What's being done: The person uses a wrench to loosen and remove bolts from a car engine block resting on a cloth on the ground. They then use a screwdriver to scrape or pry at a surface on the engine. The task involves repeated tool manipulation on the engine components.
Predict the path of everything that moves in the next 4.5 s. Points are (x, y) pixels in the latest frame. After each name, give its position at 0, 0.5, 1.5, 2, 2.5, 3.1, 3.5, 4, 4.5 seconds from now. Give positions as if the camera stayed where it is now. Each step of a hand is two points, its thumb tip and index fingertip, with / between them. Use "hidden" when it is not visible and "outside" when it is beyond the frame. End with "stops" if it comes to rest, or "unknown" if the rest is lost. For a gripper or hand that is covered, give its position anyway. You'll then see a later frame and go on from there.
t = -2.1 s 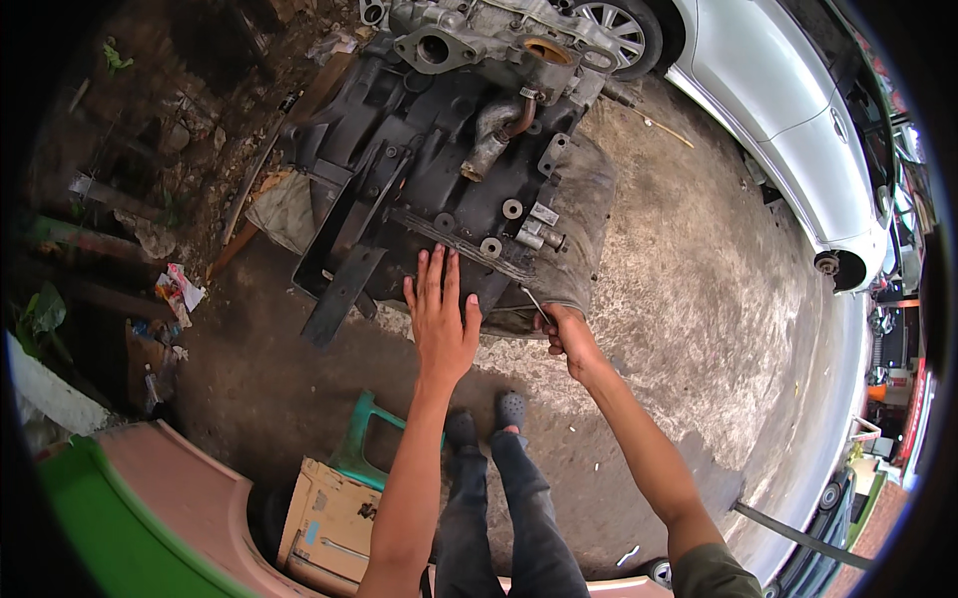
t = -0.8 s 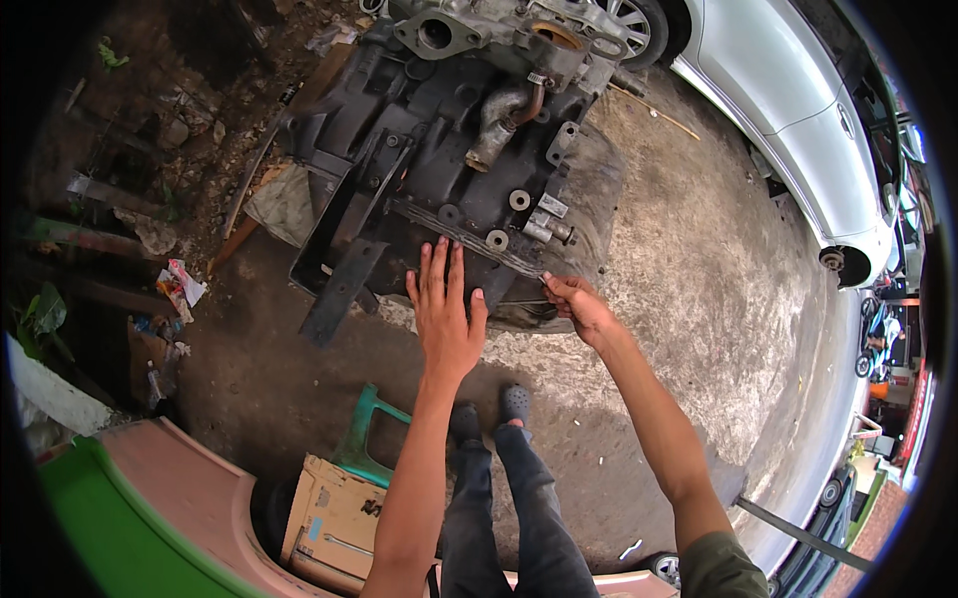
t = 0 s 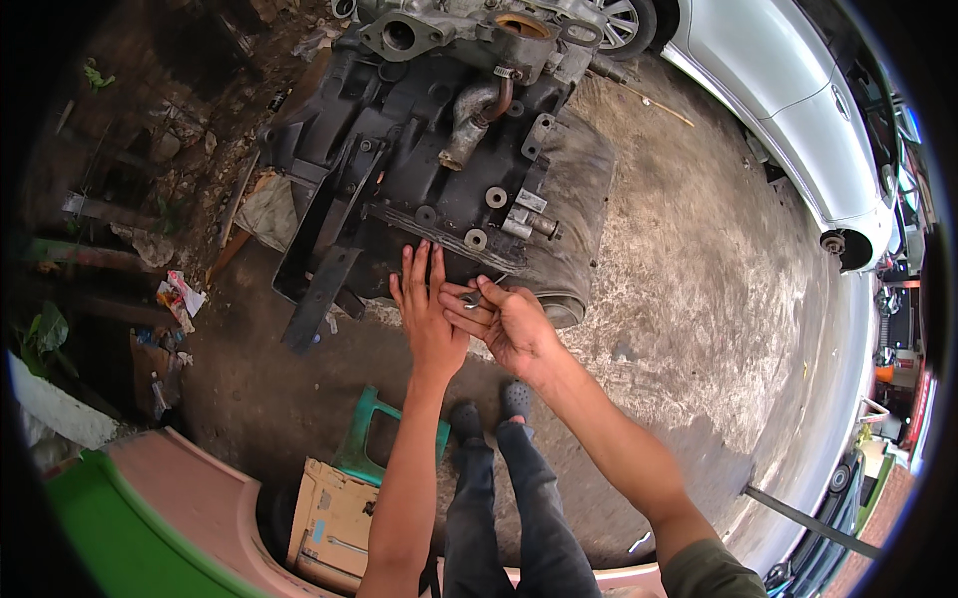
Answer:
small silver wrench: (482, 292) (533, 304) (550, 289) (511, 303) (511, 316) (549, 288) (551, 283) (481, 302) (548, 296)
right hand: (485, 276)/(466, 285) (539, 298)/(517, 312) (547, 277)/(549, 289) (518, 286)/(510, 299) (514, 312)/(495, 318) (556, 284)/(547, 297) (547, 272)/(549, 283) (492, 289)/(481, 296) (558, 292)/(542, 312)

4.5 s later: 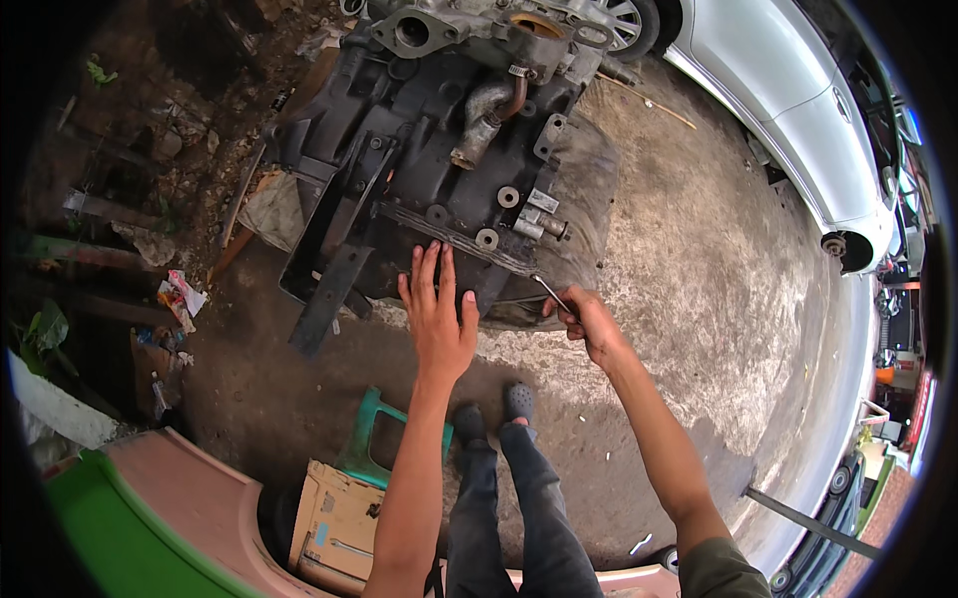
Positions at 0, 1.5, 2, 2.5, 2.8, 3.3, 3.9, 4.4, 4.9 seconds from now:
small silver wrench: (555, 298) (528, 322) (568, 319) (550, 293) (553, 283) (554, 276) (555, 278) (558, 281) (513, 300)
right hand: (566, 293)/(550, 313) (529, 319)/(526, 317) (579, 305)/(567, 305) (552, 295)/(554, 291) (549, 280)/(552, 278) (545, 273)/(554, 269) (547, 276)/(555, 275) (553, 275)/(554, 273) (521, 279)/(514, 287)

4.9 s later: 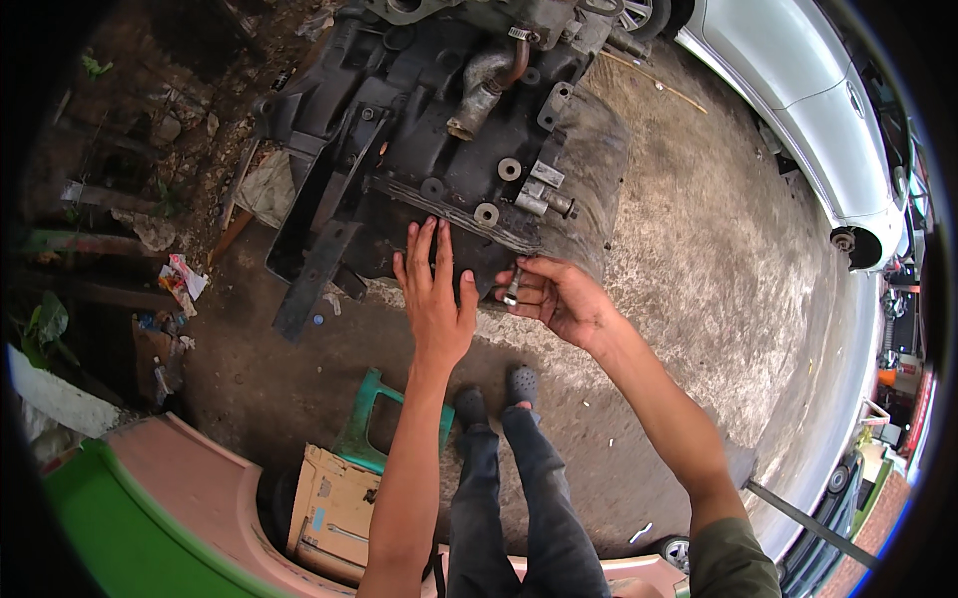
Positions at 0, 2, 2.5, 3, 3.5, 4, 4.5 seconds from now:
small silver wrench: (515, 281) (560, 253) (559, 274) (488, 272) (543, 291) (564, 260) (561, 256)
right hand: (524, 259)/(516, 267) (548, 241)/(550, 250) (558, 265)/(552, 272) (512, 255)/(497, 259) (551, 292)/(542, 297) (551, 250)/(553, 260) (546, 246)/(547, 253)

